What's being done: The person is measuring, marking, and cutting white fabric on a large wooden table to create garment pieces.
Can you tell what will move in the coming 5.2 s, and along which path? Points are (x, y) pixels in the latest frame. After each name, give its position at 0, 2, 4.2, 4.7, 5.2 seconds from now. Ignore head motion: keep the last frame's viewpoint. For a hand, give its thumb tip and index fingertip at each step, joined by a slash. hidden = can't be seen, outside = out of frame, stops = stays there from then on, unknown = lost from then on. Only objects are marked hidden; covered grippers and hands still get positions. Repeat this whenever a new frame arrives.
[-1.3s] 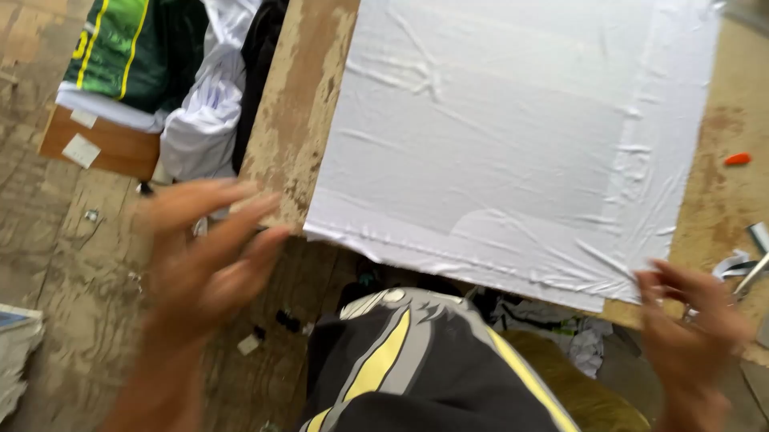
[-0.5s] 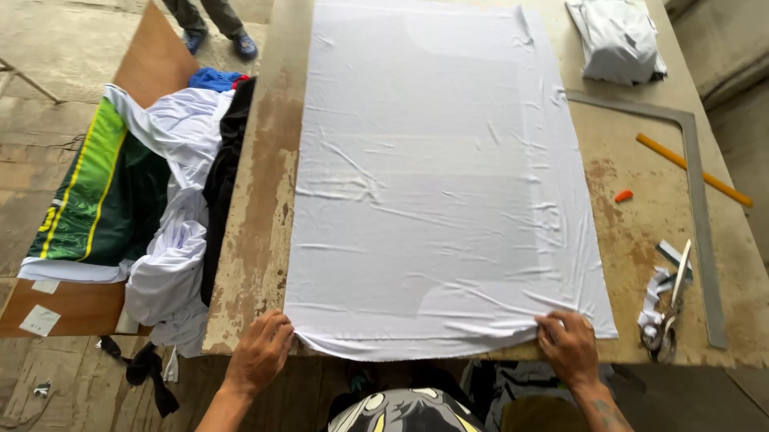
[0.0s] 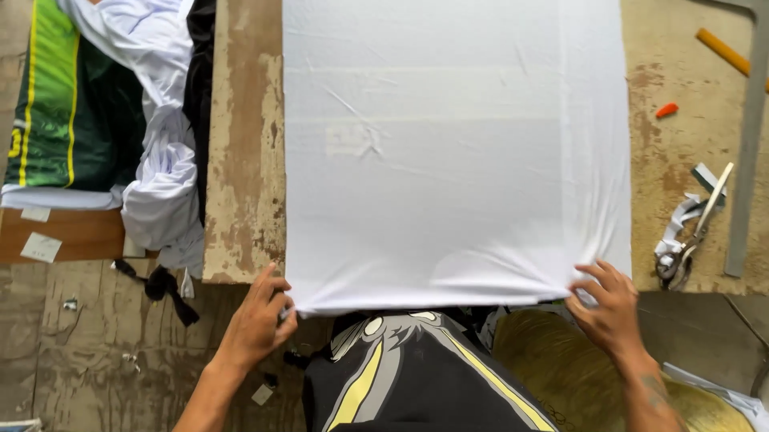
white fabric sheet: (454, 132) (442, 104) (446, 59) (446, 97) (451, 102)
left hand: (293, 312)/(287, 310) (292, 15)/(290, 18) outside outside/(287, 0) outside
right hand: (570, 299)/(572, 293) (551, 32)/(560, 23) unknown

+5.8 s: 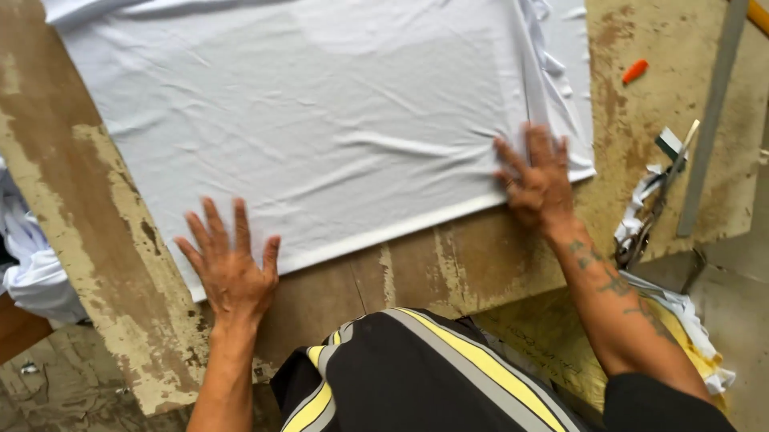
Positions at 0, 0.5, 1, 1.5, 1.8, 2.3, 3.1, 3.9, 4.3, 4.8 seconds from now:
white fabric sheet: (336, 108) (361, 111) (368, 114) stops
metal L-square ruler: hidden hidden hidden outside outside outside (618, 137) (412, 269) stops
left hand: (276, 236)/(234, 197) (312, 306)/(266, 269) (301, 317)/(261, 293) (316, 328)/(271, 298) (459, 250)/(421, 214) (601, 239)/(579, 207) unknown
right hand: (506, 162)/(520, 137) (482, 243)/(505, 193) (482, 253)/(500, 201) (578, 214)/(625, 196) (705, 151)/(732, 143) (742, 143)/(759, 140) (765, 208)/(641, 191) (480, 188)/(497, 162) (484, 191)/(506, 164) (489, 187)/(512, 170)

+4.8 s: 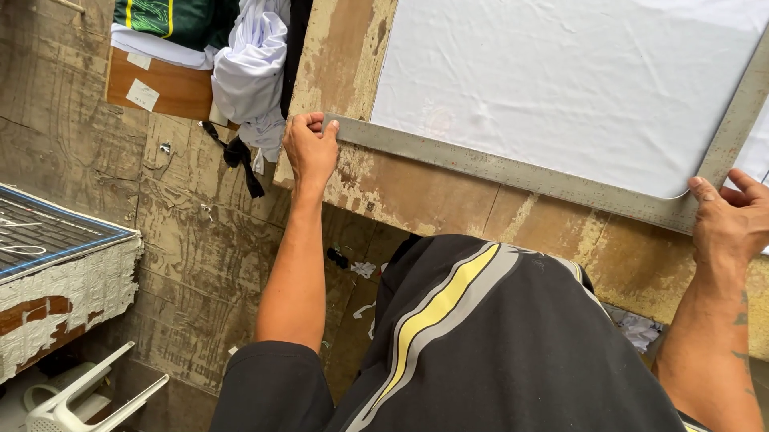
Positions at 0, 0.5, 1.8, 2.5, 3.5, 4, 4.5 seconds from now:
metal L-square ruler: (583, 192) (585, 193) (589, 188) (657, 196) (588, 167) (569, 174) (644, 198)
orange tailor's chalk: outside outside outside outside outside outside (694, 295)
left hand: (334, 123)/(322, 120) (333, 123)/(322, 120) (331, 116)/(314, 113) (708, 160)/outside (713, 119)/(755, 75) (712, 115)/(759, 73) (700, 153)/outside
right hand: (695, 173)/(735, 170) (693, 175)/(730, 171) (715, 181)/(738, 179) outside outside outside (698, 301)/(692, 304)

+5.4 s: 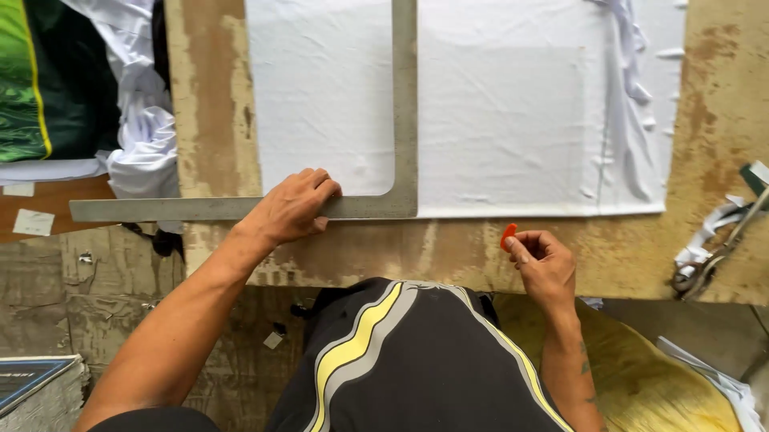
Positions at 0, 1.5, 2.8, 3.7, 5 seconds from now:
metal L-square ruler: (342, 208) (336, 207) (353, 207) (506, 75) (494, 51)
orange tailor's chalk: (508, 235) (423, 71) (518, 86) hidden hidden
left hand: (325, 220)/(334, 193) (318, 216)/(330, 195) (327, 224)/(342, 192) (348, 121)/(348, 64) (440, 96)/(426, 54)
right hand: (508, 238)/(515, 239) (438, 83)/(438, 85) (526, 85)/(526, 64) (614, 99)/(625, 135) (577, 91)/(589, 99)

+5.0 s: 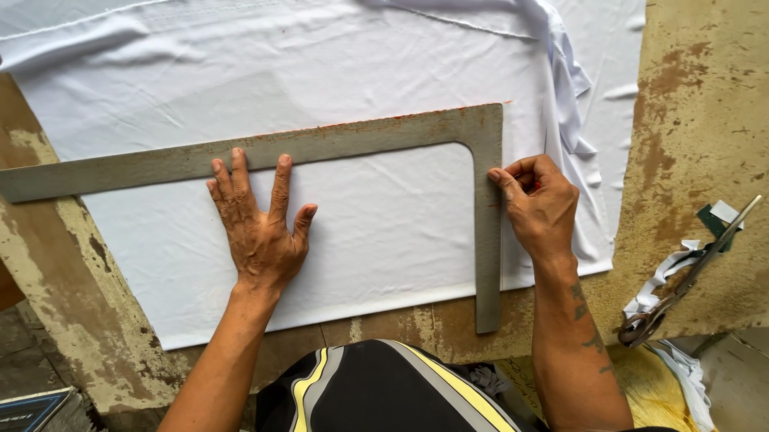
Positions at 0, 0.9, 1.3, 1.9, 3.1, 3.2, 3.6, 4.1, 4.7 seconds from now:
metal L-square ruler: (379, 134) (386, 138) (386, 137) (385, 137) (369, 144) (373, 144) (383, 144) (371, 148) (361, 151)
orange tailor's chalk: hidden (534, 187) (535, 187) (545, 184) (234, 137) (237, 142) (332, 209) (425, 276) (512, 338)
left hand: (318, 206)/(287, 157) (309, 209)/(281, 165) (310, 208)/(283, 166) (321, 206)/(293, 162) (316, 213)/(276, 160) (318, 213)/(278, 158) (319, 211)/(283, 159) (316, 210)/(286, 167) (324, 229)/(270, 174)
right hand: (491, 168)/(506, 176) (489, 170)/(503, 178) (490, 169)/(505, 177) (516, 164)/(528, 170) (248, 134)/(236, 137) (246, 137)/(234, 140) (273, 137)/(258, 139) unknown

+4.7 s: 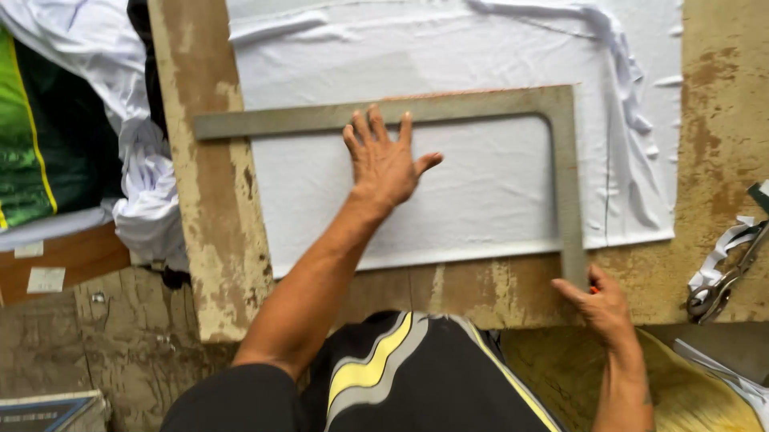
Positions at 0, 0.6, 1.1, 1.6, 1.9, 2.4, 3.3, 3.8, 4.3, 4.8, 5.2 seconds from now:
metal L-square ruler: (475, 104) (379, 36) (358, 19) (361, 12) (358, 9) (356, 5) (354, 4) outside outside outside (387, 17)
orange tailor's chalk: (594, 289) (475, 215) (441, 146) (415, 99) (384, 62) (403, 169) (386, 35) (368, 2) (375, 25) hidden hidden
left hand: (446, 157)/(406, 114) (319, 118)/(328, 82) (300, 97)/(315, 70) (303, 98)/(317, 68) (301, 97)/(316, 69) (300, 99)/(314, 69) (300, 99)/(314, 67) (298, 97)/(314, 67) (295, 92)/(312, 61) (302, 99)/(309, 67) (411, 141)/(389, 96)
right hand: (555, 285)/(578, 287) (465, 221)/(467, 199) (440, 146)/(441, 143) (412, 93)/(415, 95) (384, 54)/(387, 62) (399, 145)/(402, 153) (399, 39)/(395, 38) (370, 2)/(378, 3) (377, 26)/(384, 30) unknown

